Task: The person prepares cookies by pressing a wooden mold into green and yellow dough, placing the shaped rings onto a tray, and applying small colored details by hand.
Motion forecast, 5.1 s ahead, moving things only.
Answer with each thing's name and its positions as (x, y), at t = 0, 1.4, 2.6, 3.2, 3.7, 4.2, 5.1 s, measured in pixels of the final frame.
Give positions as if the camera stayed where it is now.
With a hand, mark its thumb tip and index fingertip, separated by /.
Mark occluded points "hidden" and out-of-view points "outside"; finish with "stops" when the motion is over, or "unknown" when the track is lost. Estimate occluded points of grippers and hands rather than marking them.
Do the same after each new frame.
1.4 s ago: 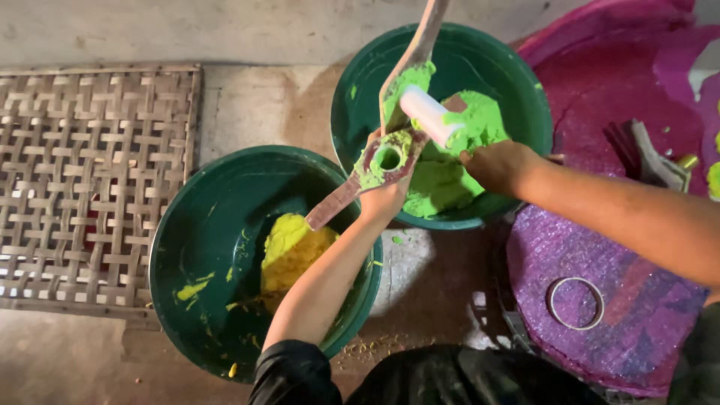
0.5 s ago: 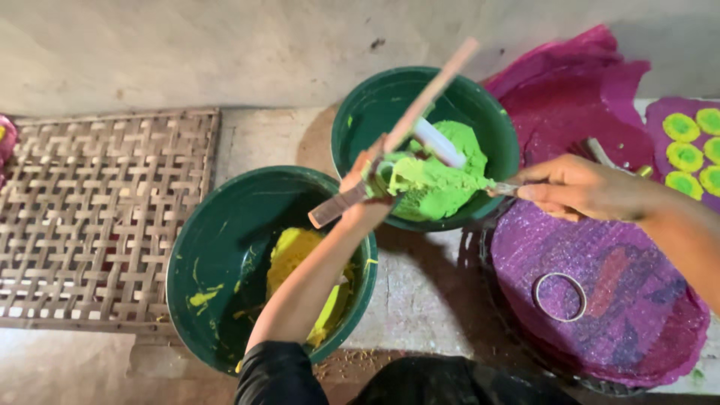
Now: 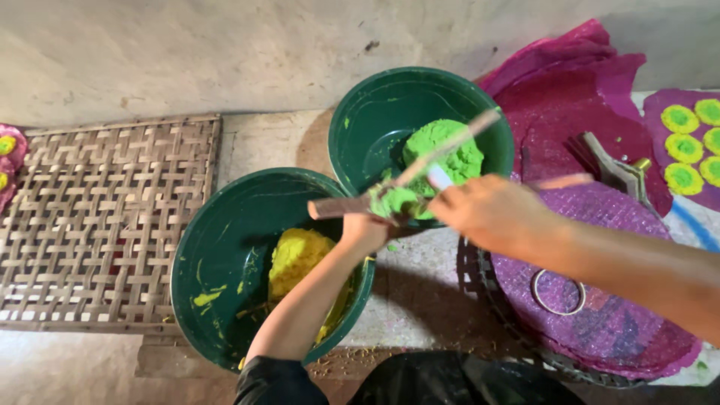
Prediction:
wooden press base with brass cylinder: (385, 205) (399, 203) (440, 236) (519, 292) (604, 267) (590, 310) (563, 281)
wooden press handle with white plunger: (419, 169) (436, 175) (547, 192) (577, 307) (670, 274) (631, 304) (590, 271)
wooden spatula with green dough stains: (540, 185) (532, 187) (465, 182) stops
metal ring mold: (559, 291) (559, 291) (559, 291) (559, 291) (565, 286) (575, 276) (575, 276)
left hand: (405, 214)/(396, 185) (419, 218)/(416, 189) (457, 272)/(479, 236) (535, 330)/(549, 315) (563, 274)/(549, 235) (498, 226)/(557, 208) (491, 227)/(503, 227)
right hand: (458, 208)/(442, 195) (455, 210)/(449, 202) (532, 194)/(521, 154) (571, 324)/(576, 286) (697, 354)/(649, 306) (689, 342)/(639, 367) (624, 290)/(647, 335)

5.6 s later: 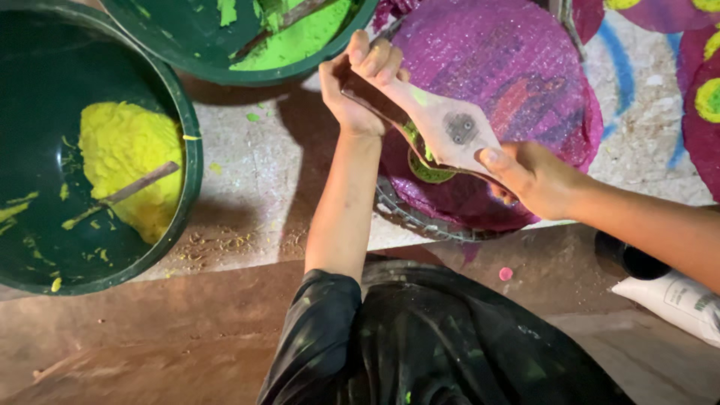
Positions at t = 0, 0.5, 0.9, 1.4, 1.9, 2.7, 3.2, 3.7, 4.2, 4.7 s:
wooden press base with brass cylinder: (421, 139) (559, 139) (596, 164) (571, 162) (485, 159) (423, 129) (400, 119) (529, 110) (583, 154) (463, 189)
wooden press handle with white plunger: (453, 127) (622, 131) (667, 176) (628, 172) (532, 158) (450, 109) (425, 102) (568, 95) (617, 159) (497, 241)
metal ring mold: (432, 162) (439, 158) (428, 109) (415, 119) (415, 137) (415, 137) (415, 137) (412, 132) (424, 111) (430, 78)
left hand: (330, 58)/(355, 64) (438, 177)/(435, 104) (423, 145)/(404, 70) (400, 153)/(409, 137) (417, 118)/(419, 73) (320, 54)/(351, 75) (285, 28)/(323, 57) (427, 152)/(398, 83) (427, 145)/(408, 75) (457, 262)/(491, 250)
right hand: (487, 151)/(498, 188) (677, 180)/(603, 206) (704, 230)/(587, 200) (662, 224)/(554, 201) (576, 199)/(504, 176) (481, 123)/(501, 163) (450, 118)/(454, 130) (606, 132)/(554, 161) (639, 206)/(565, 203) (538, 294)/(582, 240)

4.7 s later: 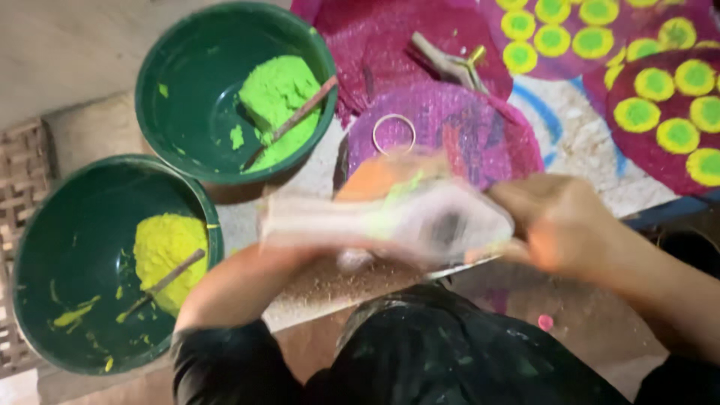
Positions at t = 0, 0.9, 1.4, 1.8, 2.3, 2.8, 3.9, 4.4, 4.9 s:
wooden press base with brass cylinder: (399, 191) (175, 260) (197, 140) (199, 141) (204, 140) (214, 146) (187, 127) (211, 113) (191, 114)
wooden press handle with white plunger: (436, 225) (320, 231) (199, 73) (188, 75) (191, 77) (223, 81) (181, 60) (172, 44) (186, 44)
wooden spatula with green dough stains: (292, 121) (292, 121) (317, 133) (310, 135) (302, 172) (318, 123) (261, 112) (291, 133) (321, 140)
left hand: (408, 243)/(430, 229) (206, 290)/(238, 260) (221, 136)/(218, 126) (219, 125)/(193, 101) (221, 124)/(195, 104) (240, 142)/(211, 108) (206, 122)/(190, 103) (222, 116)/(178, 82) (209, 114)/(200, 94)
right hand: (478, 259)/(494, 211) (342, 182)/(332, 178) (312, 137)/(299, 125) (325, 133)/(314, 128) (318, 174)/(319, 173) (328, 119)/(346, 136) (277, 128)/(269, 111) (291, 150)/(285, 135) (328, 140)/(330, 139)

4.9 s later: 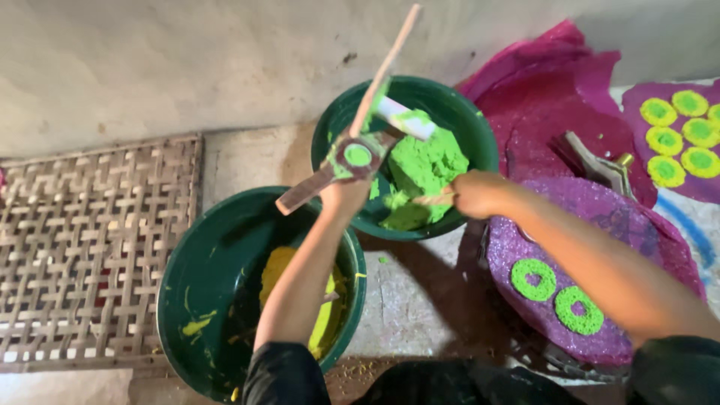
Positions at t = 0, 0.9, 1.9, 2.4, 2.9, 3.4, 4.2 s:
wooden press base with brass cylinder: (356, 158) (487, 324) (685, 273) (674, 270) (565, 306) (549, 264) (529, 246)
wooden press handle with white plunger: (374, 101) (560, 365) outside outside (609, 301) (589, 252) (564, 247)
wooden spatula with green dough stains: (441, 199) (433, 183) stops
metal ring mold: (530, 231) (530, 231) (530, 231) (527, 261) (532, 267) stops
round basket tray with purple mesh: (591, 276) (591, 276) (571, 268) (581, 253) stops
left hand: (372, 161)/(367, 142) (512, 360)/(518, 332) (499, 263)/(463, 236) (518, 300)/(523, 282) (489, 229)/(535, 204) (486, 202)/(498, 197) (472, 185)/(487, 191)
right hand: (460, 202)/(458, 201) (570, 390)/(556, 364) (698, 360)/(676, 326) (698, 353)/(669, 310) (659, 323)/(608, 359) (628, 278)/(630, 320) (589, 269)/(598, 292)

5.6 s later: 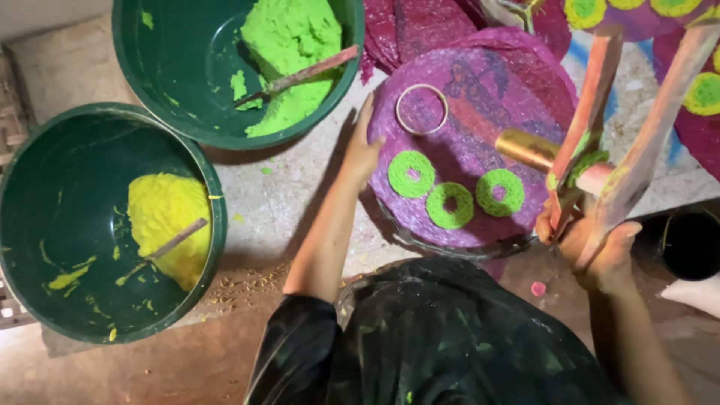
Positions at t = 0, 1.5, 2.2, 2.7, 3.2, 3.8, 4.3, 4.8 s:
wooden press base with brass cylinder: (568, 166) (403, 161) (398, 158) (551, 129) (606, 165) (385, 372) (152, 301) (127, 114)
wooden press handle with white plunger: (624, 189) (427, 137) (420, 137) (590, 121) (647, 168) (447, 390) (372, 377) (97, 17)
metal ring mold: (422, 109) (422, 109) (422, 109) (410, 157) (423, 117) (432, 111) stops
left hand: (388, 134)/(370, 87) (308, 101)/(335, 110) (313, 92)/(333, 102) (410, 185)/(407, 126) (423, 146)/(423, 75) (408, 375)/(413, 340) (204, 309)/(226, 282) (161, 110)/(149, 89)
right hand: (646, 236)/(561, 182) (451, 145)/(473, 178) (444, 146)/(456, 170) (630, 169)/(558, 185) (670, 216)/(590, 217) (495, 384)/(479, 304) (422, 378)/(433, 314) (287, 74)/(268, 45)

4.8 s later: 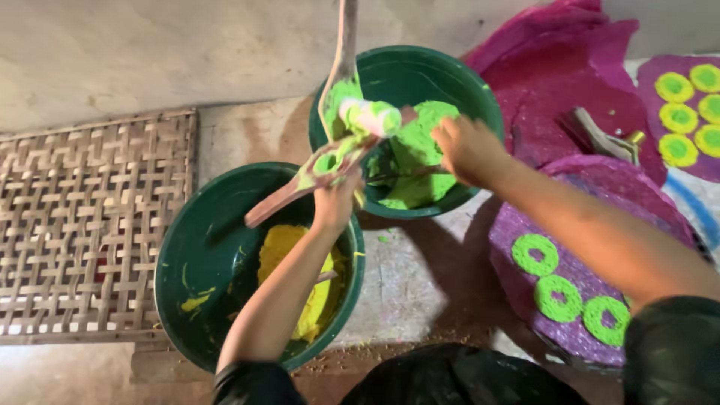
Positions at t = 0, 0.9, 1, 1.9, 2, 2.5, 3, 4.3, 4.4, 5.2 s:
wooden press base with brass cylinder: (330, 164) (346, 154) (348, 154) (346, 150) (335, 141) (375, 186) (347, 152) (366, 141) (357, 138) (370, 191)
wooden press handle with white plunger: (343, 104) (353, 100) (355, 101) (356, 96) (345, 90) (407, 136) (361, 99) (380, 85) (366, 83) (403, 146)
wooden spatula with green dough stains: (419, 172) (409, 162) (417, 168) (414, 198) (425, 194) (462, 151) (443, 145) (474, 153) (475, 166) (603, 173)
left hand: (356, 166)/(348, 151) (368, 144)/(356, 128) (370, 145)/(354, 126) (368, 140)/(353, 131) (358, 135)/(344, 124) (400, 185)/(387, 144) (376, 145)/(363, 126) (386, 163)/(356, 104) (378, 153)/(346, 101) (393, 201)/(381, 170)
right hand: (443, 159)/(436, 138) (426, 170)/(423, 163) (435, 175)/(433, 171) (436, 199)/(410, 196) (440, 196)/(417, 189) (481, 152)/(463, 147) (481, 168)/(466, 144) (492, 171)/(470, 146) (493, 177)/(470, 157) (489, 202)/(457, 183)

